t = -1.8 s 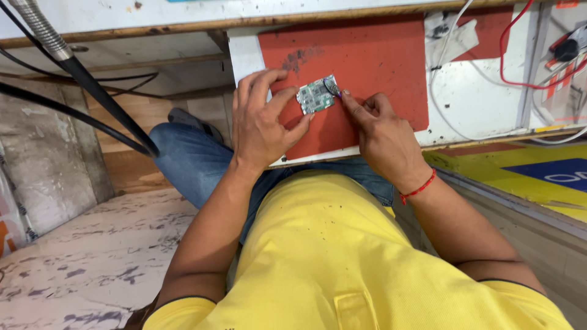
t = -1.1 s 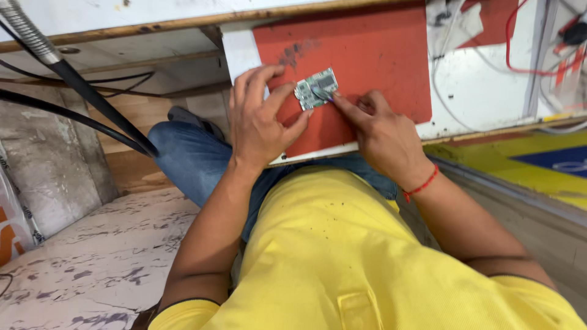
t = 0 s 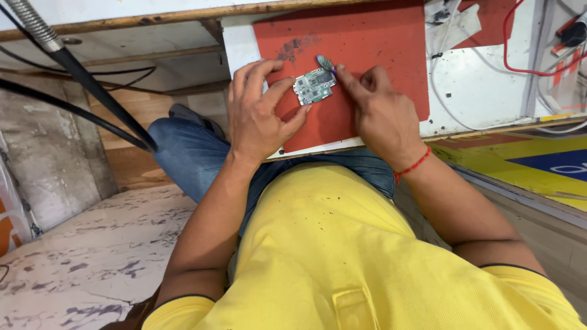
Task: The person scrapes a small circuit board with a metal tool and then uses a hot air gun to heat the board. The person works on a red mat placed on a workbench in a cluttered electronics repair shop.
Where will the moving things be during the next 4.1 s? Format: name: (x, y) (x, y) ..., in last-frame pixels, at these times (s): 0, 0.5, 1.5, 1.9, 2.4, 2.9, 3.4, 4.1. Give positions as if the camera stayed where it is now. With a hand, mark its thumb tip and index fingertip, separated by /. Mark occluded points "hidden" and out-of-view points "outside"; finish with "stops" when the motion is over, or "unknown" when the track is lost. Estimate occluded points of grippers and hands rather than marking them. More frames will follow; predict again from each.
purple and teal toothbrush: (334, 71) (334, 72) (407, 82) (430, 66) (424, 82) stops
black hot air gun with hose: (26, 14) (26, 14) (26, 14) outside (302, 125) (296, 130) (226, 152) (239, 141)
left hand: (306, 110)/(293, 83) (306, 109)/(293, 84) (148, 38)/(75, 13) outside (272, 144)/(247, 115) (293, 171)/(273, 151) (265, 123)/(265, 115) (284, 122)/(274, 98)
right hand: (356, 109)/(332, 82) (359, 112)/(335, 84) (407, 92)/(411, 66) (408, 94)/(423, 63) (355, 119)/(345, 86) (320, 149)/(323, 116) (347, 93)/(347, 66) (340, 96)/(325, 71)

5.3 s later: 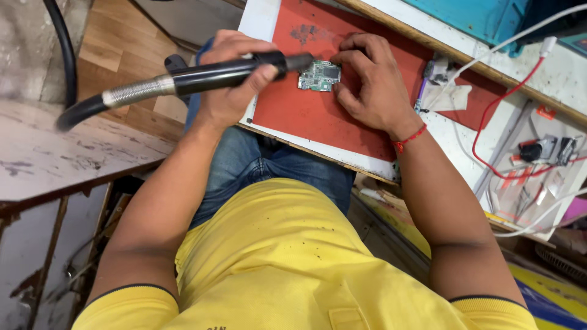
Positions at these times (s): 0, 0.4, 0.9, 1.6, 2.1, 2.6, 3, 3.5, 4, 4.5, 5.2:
small green circuit board: (319, 77) (316, 65) (313, 67) (322, 69) (323, 68) (321, 63) (328, 63) (322, 63) (319, 66) (318, 61) (324, 57)
black hot air gun with hose: (229, 73) (209, 58) (214, 63) (230, 72) (240, 72) (242, 90) (239, 67) (228, 70) (239, 78) stops
left hand: (289, 69)/(282, 44) (265, 52)/(263, 34) (273, 58)/(267, 36) (284, 83)/(278, 58) (288, 81)/(280, 51) (288, 87)/(279, 59) (289, 76)/(280, 49) (282, 80)/(275, 49) (286, 86)/(280, 53) (284, 82)/(277, 50) (288, 92)/(284, 57)
right hand: (339, 85)/(337, 59) (335, 77)/(335, 53) (335, 76)/(334, 51) (344, 80)/(344, 50) (345, 79)/(344, 51) (346, 77)/(345, 49) (348, 75)/(348, 46) (342, 80)/(343, 48) (341, 77)/(342, 48) (343, 76)/(345, 50) (347, 71)/(350, 45)

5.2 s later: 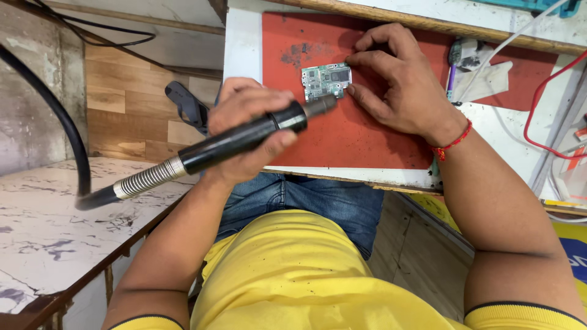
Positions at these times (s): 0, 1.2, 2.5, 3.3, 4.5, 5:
small green circuit board: (327, 81) (329, 86) (326, 90) (326, 86) (337, 81) (339, 80)
black hot air gun with hose: (244, 138) (243, 139) (240, 132) (230, 130) (236, 134) (241, 141)
left hand: (294, 135)/(283, 99) (289, 123)/(276, 94) (294, 128)/(280, 94) (282, 119)/(266, 85) (284, 125)/(273, 95) (286, 127)/(274, 97)
right hand: (354, 90)/(353, 63) (356, 97)/(349, 67) (353, 97)/(346, 68) (355, 94)/(349, 67) (352, 103)/(348, 61) (354, 101)/(350, 62)

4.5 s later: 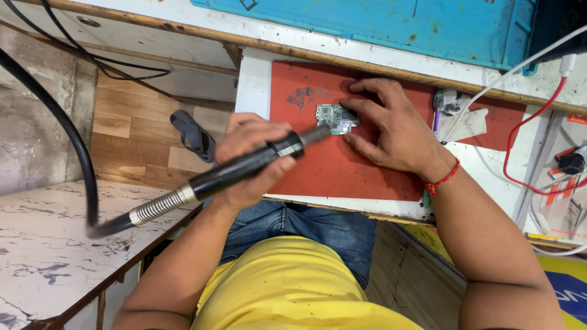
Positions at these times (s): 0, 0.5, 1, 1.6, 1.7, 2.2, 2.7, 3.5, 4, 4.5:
black hot air gun with hose: (247, 166) (251, 172) (253, 177) (252, 170) (250, 172) (253, 171) (249, 168) (242, 159) (241, 158) (250, 163)
left hand: (290, 159)/(281, 133) (292, 161)/(281, 134) (297, 166)/(286, 139) (297, 165)/(286, 138) (299, 164)/(287, 139) (300, 168)/(289, 138) (299, 167)/(288, 137) (292, 157)/(279, 127) (289, 154)/(278, 125) (294, 159)/(282, 130)

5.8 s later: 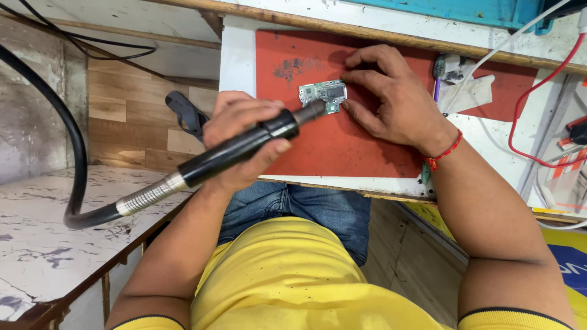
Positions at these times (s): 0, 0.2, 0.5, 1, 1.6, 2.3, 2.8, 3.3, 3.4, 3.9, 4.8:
black hot air gun with hose: (238, 148) (238, 153) (239, 147) (226, 143) (245, 156) (229, 139) (233, 147) (247, 152) (234, 144) (223, 135) (245, 152)
left hand: (287, 140)/(271, 106) (285, 141)/(267, 108) (290, 146)/(276, 110) (282, 140)/(269, 108) (290, 145)/(278, 114) (282, 133)/(267, 103) (283, 134)/(270, 106) (290, 148)/(279, 112) (289, 144)/(277, 108) (280, 127)/(263, 94) (291, 140)/(276, 106)

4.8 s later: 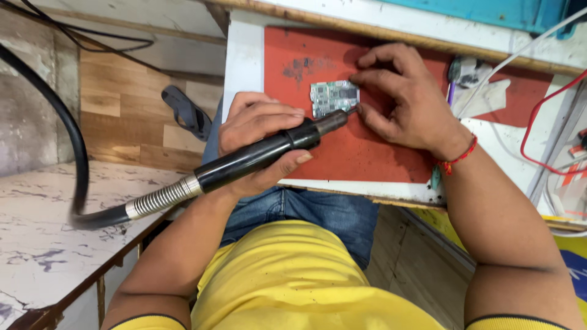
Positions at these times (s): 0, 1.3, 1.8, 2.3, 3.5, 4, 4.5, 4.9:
black hot air gun with hose: (257, 156) (239, 135) (243, 134) (237, 136) (237, 137) (241, 136) (241, 137) (251, 145)
left hand: (304, 144)/(290, 109) (295, 132)/(280, 101) (300, 131)/(285, 98) (294, 131)/(279, 101) (294, 133)/(279, 101) (293, 131)/(278, 98) (293, 130)/(279, 100) (300, 139)/(285, 105)
right hand: (366, 108)/(357, 79) (359, 106)/(355, 81) (359, 104)/(354, 78) (361, 101)/(358, 76) (362, 101)/(356, 73) (352, 112)/(353, 67) (357, 108)/(350, 75) (360, 104)/(352, 73)

